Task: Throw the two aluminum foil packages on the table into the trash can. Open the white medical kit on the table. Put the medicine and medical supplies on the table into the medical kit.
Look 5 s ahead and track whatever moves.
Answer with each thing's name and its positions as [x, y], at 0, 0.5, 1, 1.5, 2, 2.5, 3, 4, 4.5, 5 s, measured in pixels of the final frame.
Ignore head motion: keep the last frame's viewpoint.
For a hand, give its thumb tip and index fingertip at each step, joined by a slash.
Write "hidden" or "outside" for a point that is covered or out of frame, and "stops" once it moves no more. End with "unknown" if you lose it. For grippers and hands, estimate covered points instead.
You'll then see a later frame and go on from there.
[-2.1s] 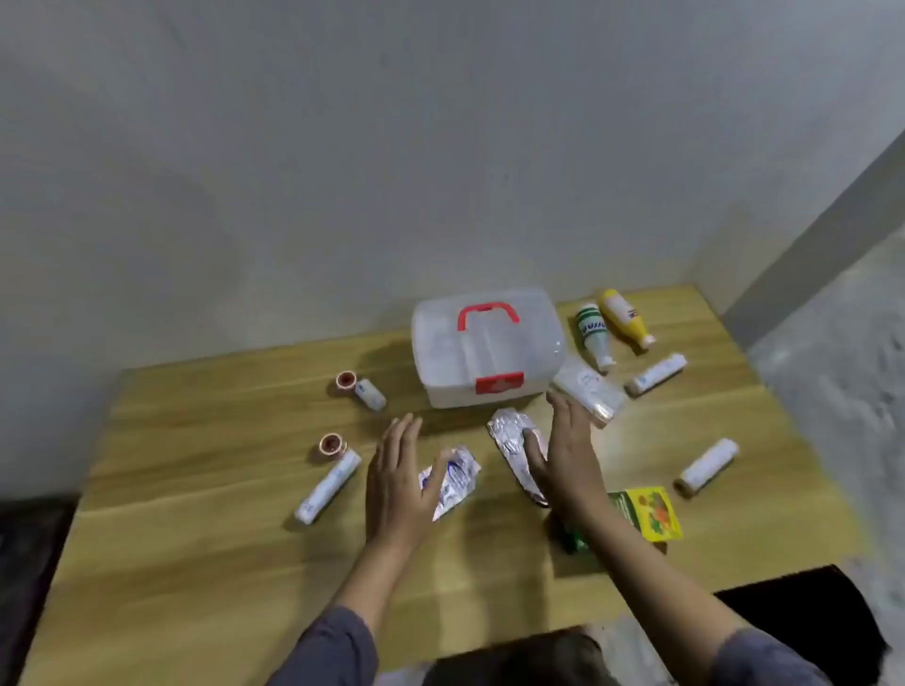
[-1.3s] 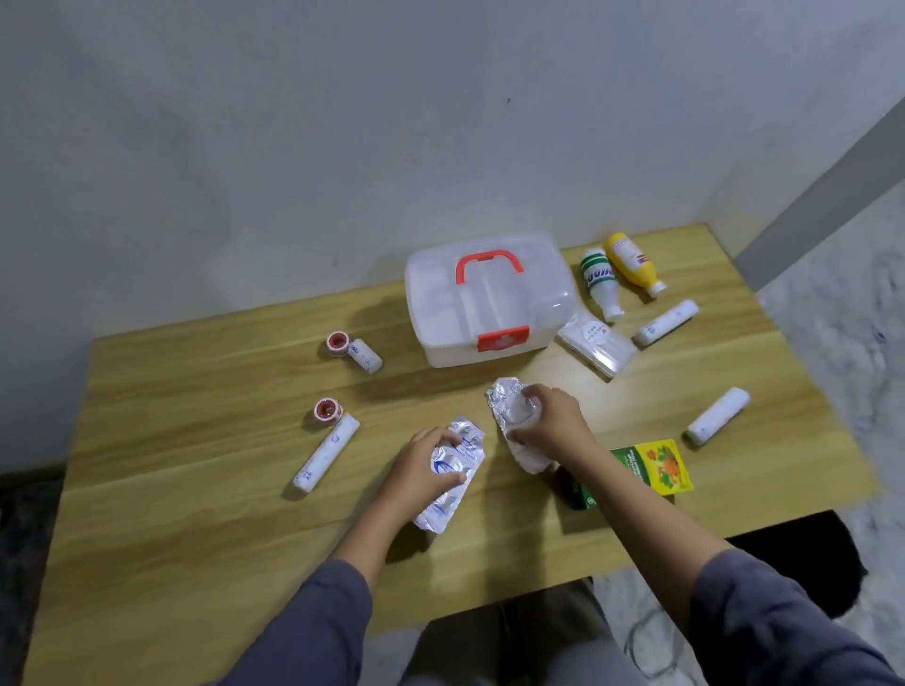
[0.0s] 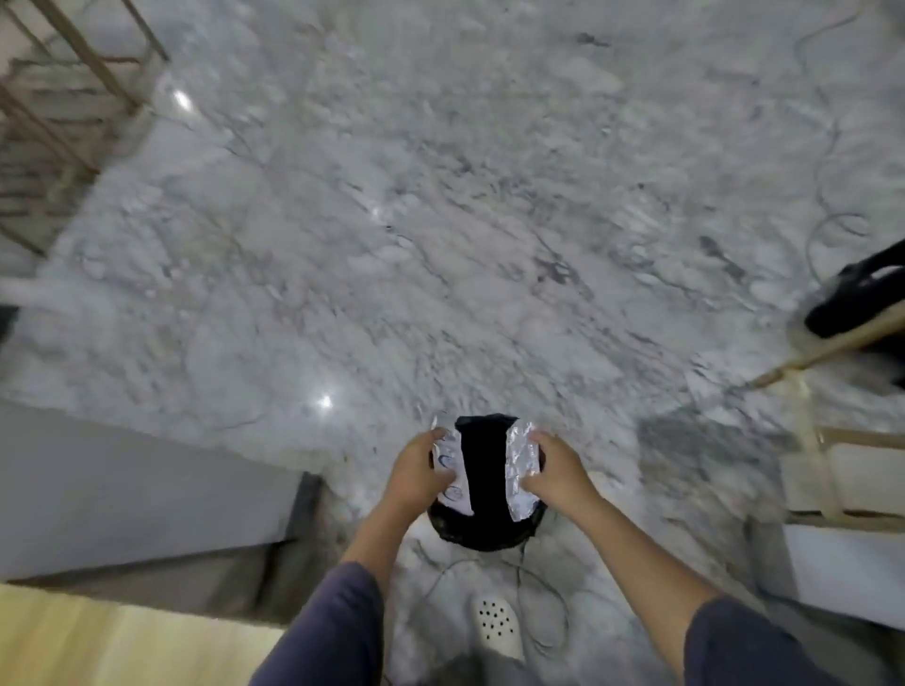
blue-printed foil package: [451, 467] [492, 481] [492, 481] hidden hidden hidden hidden hidden hidden hidden
silver foil package: [520, 470] [496, 490] [464, 517] hidden hidden hidden hidden hidden hidden hidden
left hand: [448, 475]/[446, 436] [483, 463]/[455, 439] [312, 455]/[267, 417] outside outside outside outside outside outside outside
right hand: [525, 484]/[529, 438] [512, 471]/[530, 436] [393, 434]/[402, 373] outside outside outside outside outside outside outside

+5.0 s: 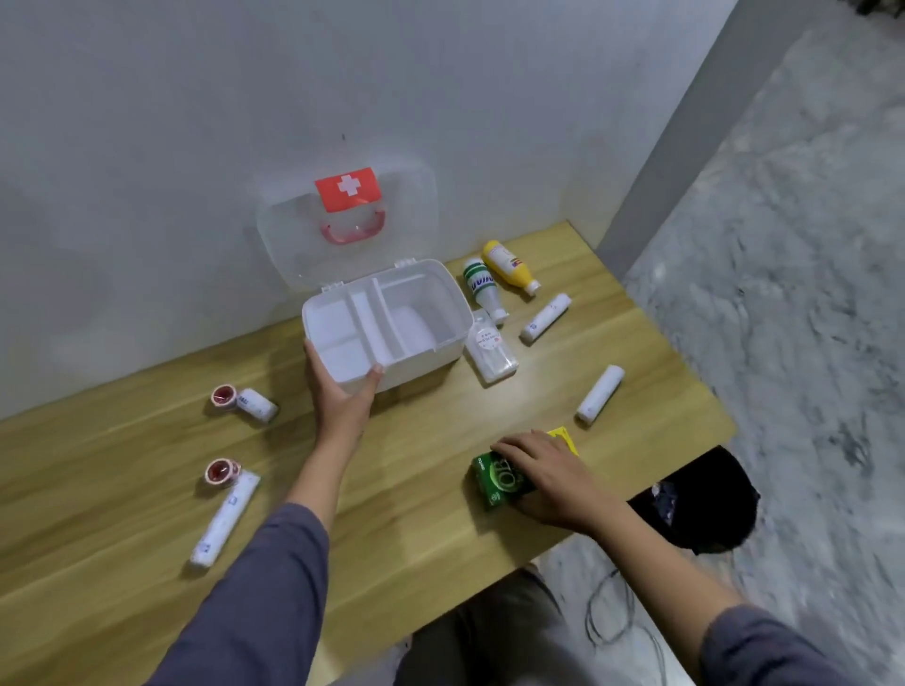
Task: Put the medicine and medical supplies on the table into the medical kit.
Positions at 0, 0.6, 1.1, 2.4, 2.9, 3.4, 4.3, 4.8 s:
green and yellow medicine box: [520, 468] [440, 286] [406, 298] [405, 310] stops
clear packet of cotton swabs: [489, 349] [489, 349] [489, 349] [489, 349] [484, 342] [487, 291] [407, 312] [400, 316]
right hand: [514, 495]/[493, 441] [427, 311]/[432, 260] [408, 316]/[391, 264] [415, 298]/[417, 273] [476, 365]/[499, 338] [478, 320]/[497, 280] [409, 302]/[425, 284] [394, 311]/[405, 302]

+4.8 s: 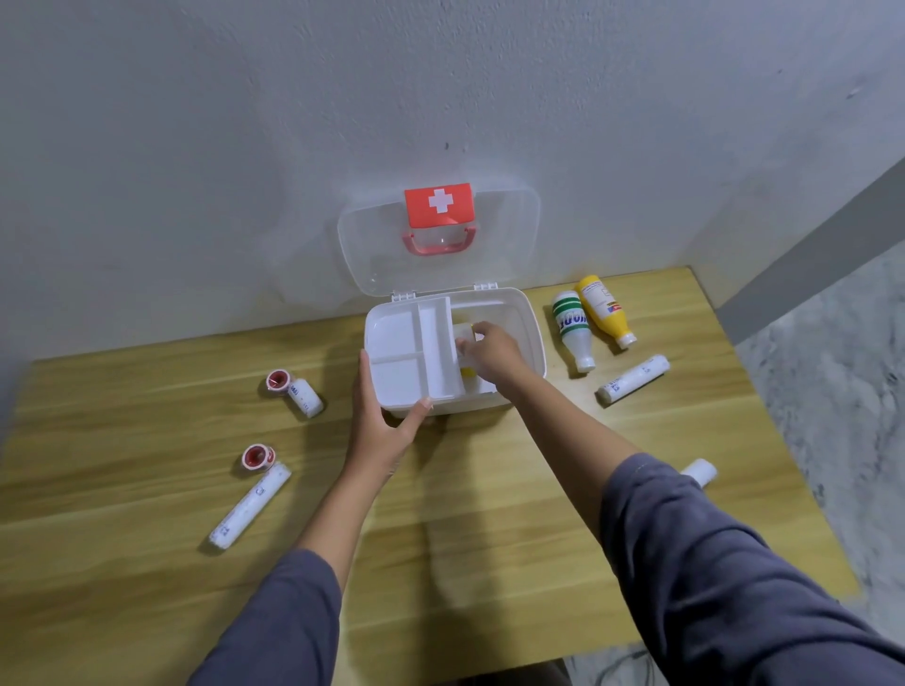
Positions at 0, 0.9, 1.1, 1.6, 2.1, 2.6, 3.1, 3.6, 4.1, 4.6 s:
white bottle with green label: [573, 330] [573, 330] [579, 322] [588, 303] [488, 371] [473, 372] stops
yellow bottle with white cap: [605, 310] [605, 310] [605, 310] [605, 310] [605, 310] [605, 310] [587, 296] [540, 340] [503, 374] [506, 371]
right hand: [459, 337]/[475, 326] [571, 310]/[573, 294] [572, 347]/[591, 336] [593, 321]/[587, 323] [491, 361]/[491, 340] [543, 313]/[548, 300] [583, 314]/[594, 293] [536, 364]/[542, 327] [520, 374]/[512, 374] [644, 441]/[683, 419]

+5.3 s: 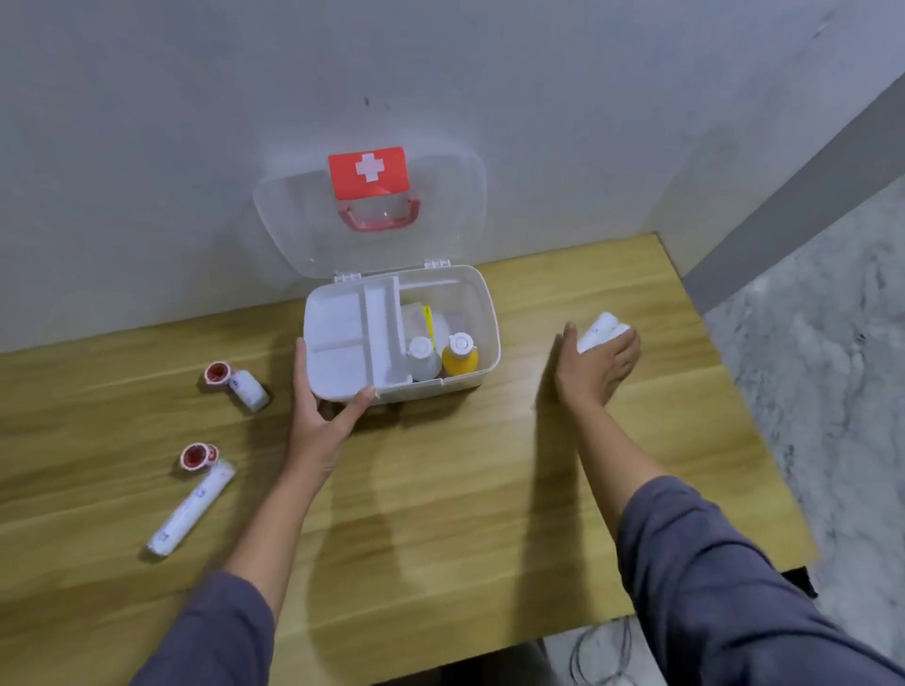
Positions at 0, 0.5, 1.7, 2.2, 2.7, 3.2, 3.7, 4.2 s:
long white gauze roll: [597, 330] [547, 308] [452, 299] stops
long white gauze roll: [612, 335] [560, 310] [460, 316] stops
red and white tape roll: [218, 373] [218, 373] [218, 373] [218, 373] [225, 374] [216, 363] [333, 346] [351, 307]
red and white tape roll: [198, 457] [198, 457] [198, 457] [198, 457] [225, 400] [213, 379] [326, 371] [342, 325]
left hand: [373, 389]/[306, 337] [374, 390]/[307, 337] [373, 387]/[300, 339] [216, 443]/[144, 425] [242, 383]/[219, 340] [224, 363]/[227, 341] [344, 346]/[346, 316] [354, 312]/[360, 283]
right hand: [572, 326]/[633, 333] [540, 333]/[568, 298] [485, 303]/[480, 274] [491, 312]/[485, 278] [490, 313]/[482, 276] [489, 311]/[482, 274] [490, 309]/[480, 274] [489, 303]/[478, 272]

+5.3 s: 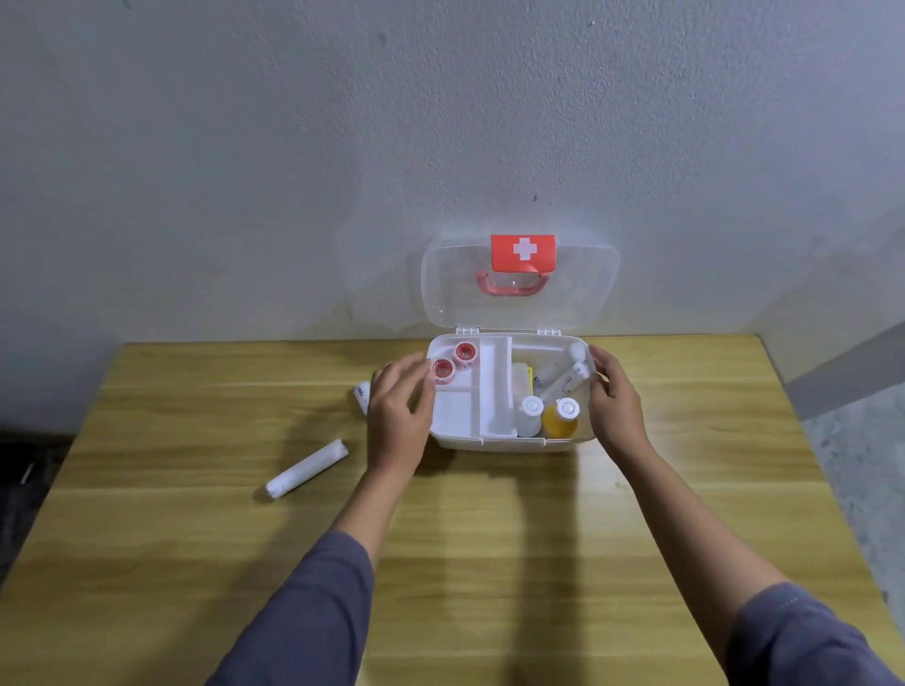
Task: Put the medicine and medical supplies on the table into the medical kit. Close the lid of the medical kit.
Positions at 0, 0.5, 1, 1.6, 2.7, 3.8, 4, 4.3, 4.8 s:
long white gauze roll: [307, 468] [309, 440] [372, 370] [395, 352] [504, 369] [497, 384] stops
short white gauze roll: [363, 396] [363, 396] [384, 395] [400, 384] [452, 402] stops
left hand: [427, 375]/[429, 364] [305, 459]/[282, 438] [395, 391]/[365, 367] [418, 380]/[384, 351] [505, 388]/[491, 357] [476, 430]/[440, 374] [474, 429]/[430, 376] [470, 434]/[426, 374] [473, 432]/[423, 371]
right hand: [593, 375]/[584, 346] [593, 376]/[584, 346] [591, 375]/[583, 345] [589, 369]/[579, 341] [590, 366]/[581, 341] [535, 319]/[531, 314] [525, 402]/[519, 396] [517, 454]/[509, 435] [509, 431]/[525, 383]

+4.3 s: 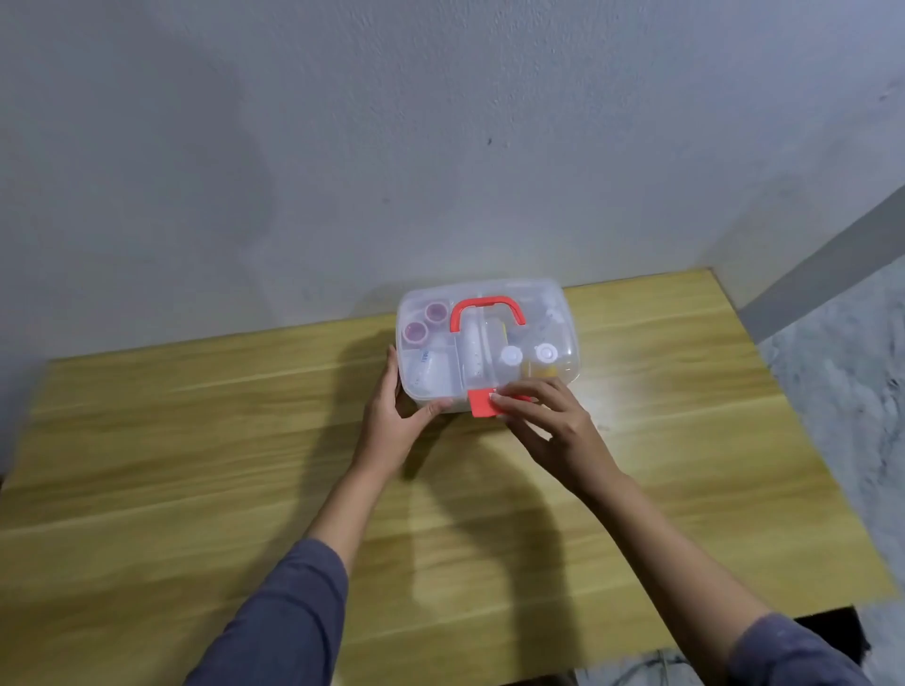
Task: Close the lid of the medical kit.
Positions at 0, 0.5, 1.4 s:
white medical kit with clear lid: [486, 347] [487, 345] [488, 328]
left hand: [452, 398]/[398, 346] [456, 395]/[394, 343] [469, 368]/[399, 304]
right hand: [503, 410]/[493, 393] [492, 389]/[501, 339] [515, 354]/[555, 294]

